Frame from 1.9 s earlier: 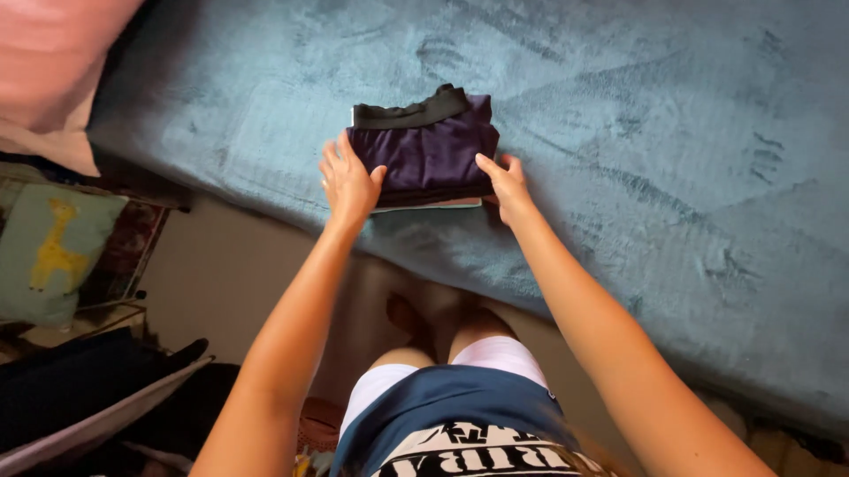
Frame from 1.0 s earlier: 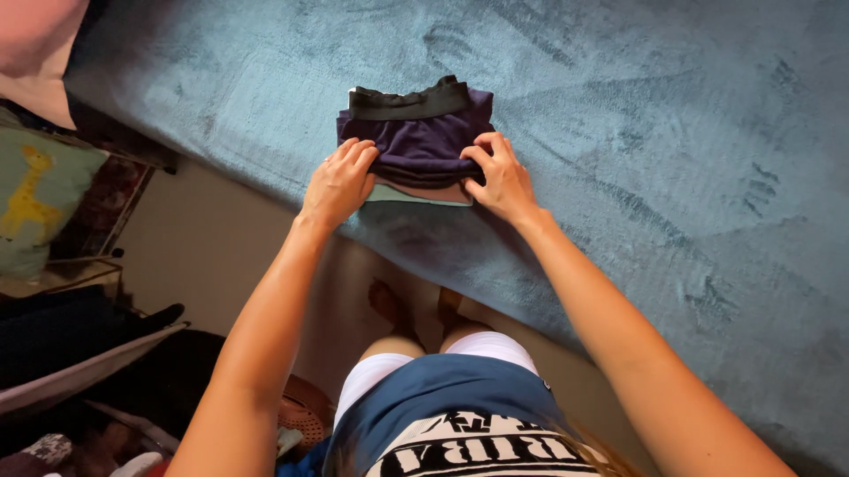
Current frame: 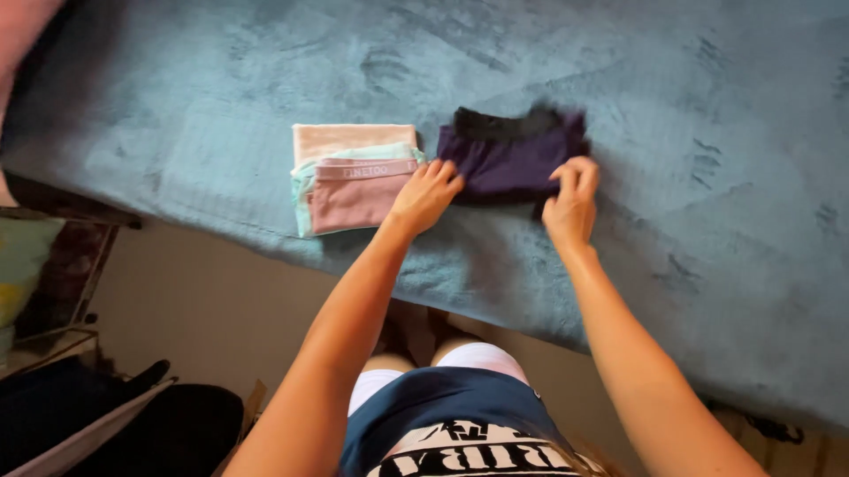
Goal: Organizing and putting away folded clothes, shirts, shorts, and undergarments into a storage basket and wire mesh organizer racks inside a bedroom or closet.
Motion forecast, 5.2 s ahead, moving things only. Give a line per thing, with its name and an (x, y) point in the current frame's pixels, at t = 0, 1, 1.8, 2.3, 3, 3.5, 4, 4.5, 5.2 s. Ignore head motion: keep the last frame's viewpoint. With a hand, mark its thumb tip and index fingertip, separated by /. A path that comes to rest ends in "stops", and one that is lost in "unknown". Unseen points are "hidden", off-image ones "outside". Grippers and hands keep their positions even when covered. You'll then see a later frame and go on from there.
dark purple folded shorts: (511, 156) (514, 164) (514, 164) (519, 149) (355, 139) (323, 164) stops
pink and mint folded underwear: (358, 193) (329, 149) (235, 106) (235, 106) (235, 106) (235, 106) (249, 128) (276, 75) (381, 137)
cream folded garment: (350, 138) (376, 181) (380, 166) (323, 200) stops
left hand: (451, 188)/(461, 172) (285, 125)/(322, 96) (363, 171)/(346, 144) (492, 160)/(471, 102) (294, 141)/(288, 125) (220, 133)/(188, 128) (222, 136)/(172, 142) (230, 71)/(234, 71) (338, 151)/(309, 144)
right hand: (561, 191)/(562, 175) (396, 186)/(395, 179) (472, 175)/(474, 176) (541, 157)/(570, 170) (411, 152)/(402, 140) (389, 130)/(404, 97) (291, 112)/(343, 112) (325, 62)/(323, 63) (435, 146)/(451, 132)

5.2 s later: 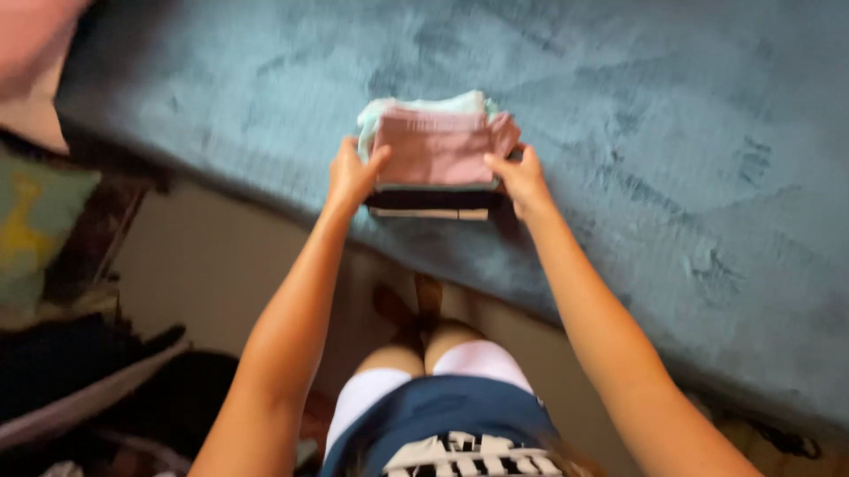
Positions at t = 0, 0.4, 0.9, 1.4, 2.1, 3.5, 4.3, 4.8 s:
dark purple folded shorts: (435, 200) (427, 219) (382, 268) outside outside outside outside hidden
pink and mint folded underwear: (435, 147) (430, 165) (404, 181) (128, 306) outside outside outside hidden
cream folded garment: (430, 213) (425, 232) (355, 313) outside outside outside hidden hidden
left hand: (388, 158)/(359, 148) (384, 158)/(340, 150) (358, 176)/(371, 181) (119, 307)/(160, 294) outside outside outside (166, 215)/(162, 216)
right hand: (487, 157)/(504, 144) (483, 160)/(488, 158) (460, 160)/(444, 173) (240, 228)/(240, 235) outside outside outside (183, 206)/(192, 209)

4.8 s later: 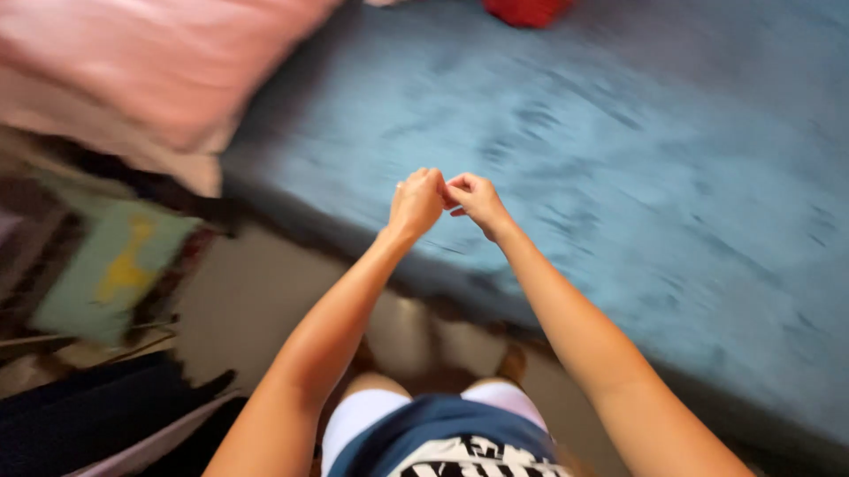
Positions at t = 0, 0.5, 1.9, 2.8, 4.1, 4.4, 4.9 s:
left hand: (440, 189)/(438, 190) (538, 174)/(542, 168) (584, 124)/(582, 116) (593, 146)/(575, 64) (609, 140)/(595, 60) (620, 142)/(607, 61) unknown
right hand: (446, 186)/(445, 191) (552, 167)/(551, 172) (694, 145)/(701, 144) (700, 155)/(800, 90) (713, 147)/(816, 80) (725, 151)/(828, 83) (768, 169)/outside

